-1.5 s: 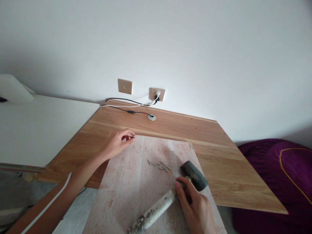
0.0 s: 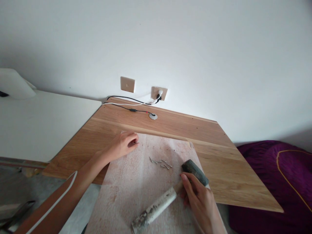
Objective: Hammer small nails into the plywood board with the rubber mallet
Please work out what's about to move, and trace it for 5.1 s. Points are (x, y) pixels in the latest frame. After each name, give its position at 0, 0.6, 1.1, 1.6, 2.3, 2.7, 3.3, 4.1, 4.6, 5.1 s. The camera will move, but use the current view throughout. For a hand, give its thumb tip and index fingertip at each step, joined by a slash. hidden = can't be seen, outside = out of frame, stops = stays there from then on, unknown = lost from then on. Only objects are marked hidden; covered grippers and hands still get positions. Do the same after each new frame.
rubber mallet with dark head and pale handle: (195, 172) (197, 173) (195, 177) (194, 171) (162, 141) (156, 140) stops
right hand: (183, 176)/(179, 178) (196, 181)/(190, 183) (204, 193)/(199, 201) (203, 186)/(191, 185) (165, 148)/(168, 155) (160, 147)/(161, 151) stops

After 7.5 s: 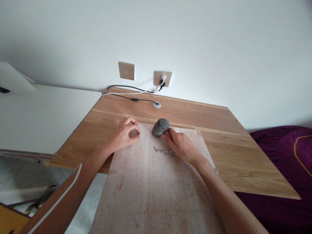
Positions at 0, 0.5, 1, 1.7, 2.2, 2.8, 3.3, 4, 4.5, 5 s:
rubber mallet with dark head and pale handle: (161, 127) (161, 128) (150, 126) (147, 128) stops
right hand: (165, 136)/(166, 138) (164, 136)/(166, 140) (154, 135)/(156, 136) (150, 137)/(154, 140) stops

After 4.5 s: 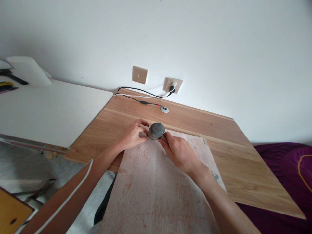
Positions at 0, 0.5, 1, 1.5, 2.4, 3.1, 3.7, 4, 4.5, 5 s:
rubber mallet with dark head and pale handle: (156, 131) (156, 131) (157, 132) (182, 129) stops
small metal nail: (147, 135) (147, 135) (147, 136) (149, 135) (160, 131) (156, 135) stops
left hand: (147, 136)/(149, 136) (147, 137)/(149, 135) (147, 137)/(149, 136) (149, 136)/(151, 134) (160, 132)/(162, 130) (156, 135)/(156, 136) stops
right hand: (160, 140)/(163, 143) (159, 140)/(162, 143) (160, 141)/(163, 144) (183, 137)/(184, 141) stops

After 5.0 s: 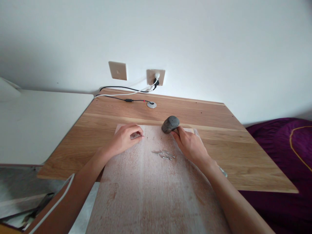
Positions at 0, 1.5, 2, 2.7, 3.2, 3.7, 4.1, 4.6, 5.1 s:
rubber mallet with dark head and pale handle: (171, 125) (170, 125) (171, 125) (171, 125) (162, 127) (148, 129) (149, 131) stops
right hand: (173, 133)/(175, 136) (173, 133)/(175, 136) (173, 133)/(175, 136) (173, 133)/(175, 136) (165, 135)/(167, 139) (151, 139)/(156, 142) stops

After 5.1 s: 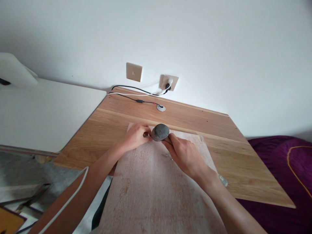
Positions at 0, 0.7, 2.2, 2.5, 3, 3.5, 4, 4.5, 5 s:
rubber mallet with dark head and pale handle: (160, 133) (165, 132) (178, 130) (178, 130) (178, 130) (174, 132) (168, 134) stops
small metal nail: (151, 136) (151, 137) (159, 136) stops
left hand: (150, 136)/(151, 138) (150, 137)/(151, 138) (158, 136)/(159, 137) (158, 137)/(159, 138) (158, 139)/(159, 139) (157, 138)/(161, 135) (156, 138)/(163, 133) stops
right hand: (163, 141)/(166, 145) (169, 140)/(171, 144) (181, 138)/(181, 142) (181, 138)/(181, 142) (181, 138)/(181, 142) (177, 141)/(178, 146) (171, 142)/(174, 148) stops

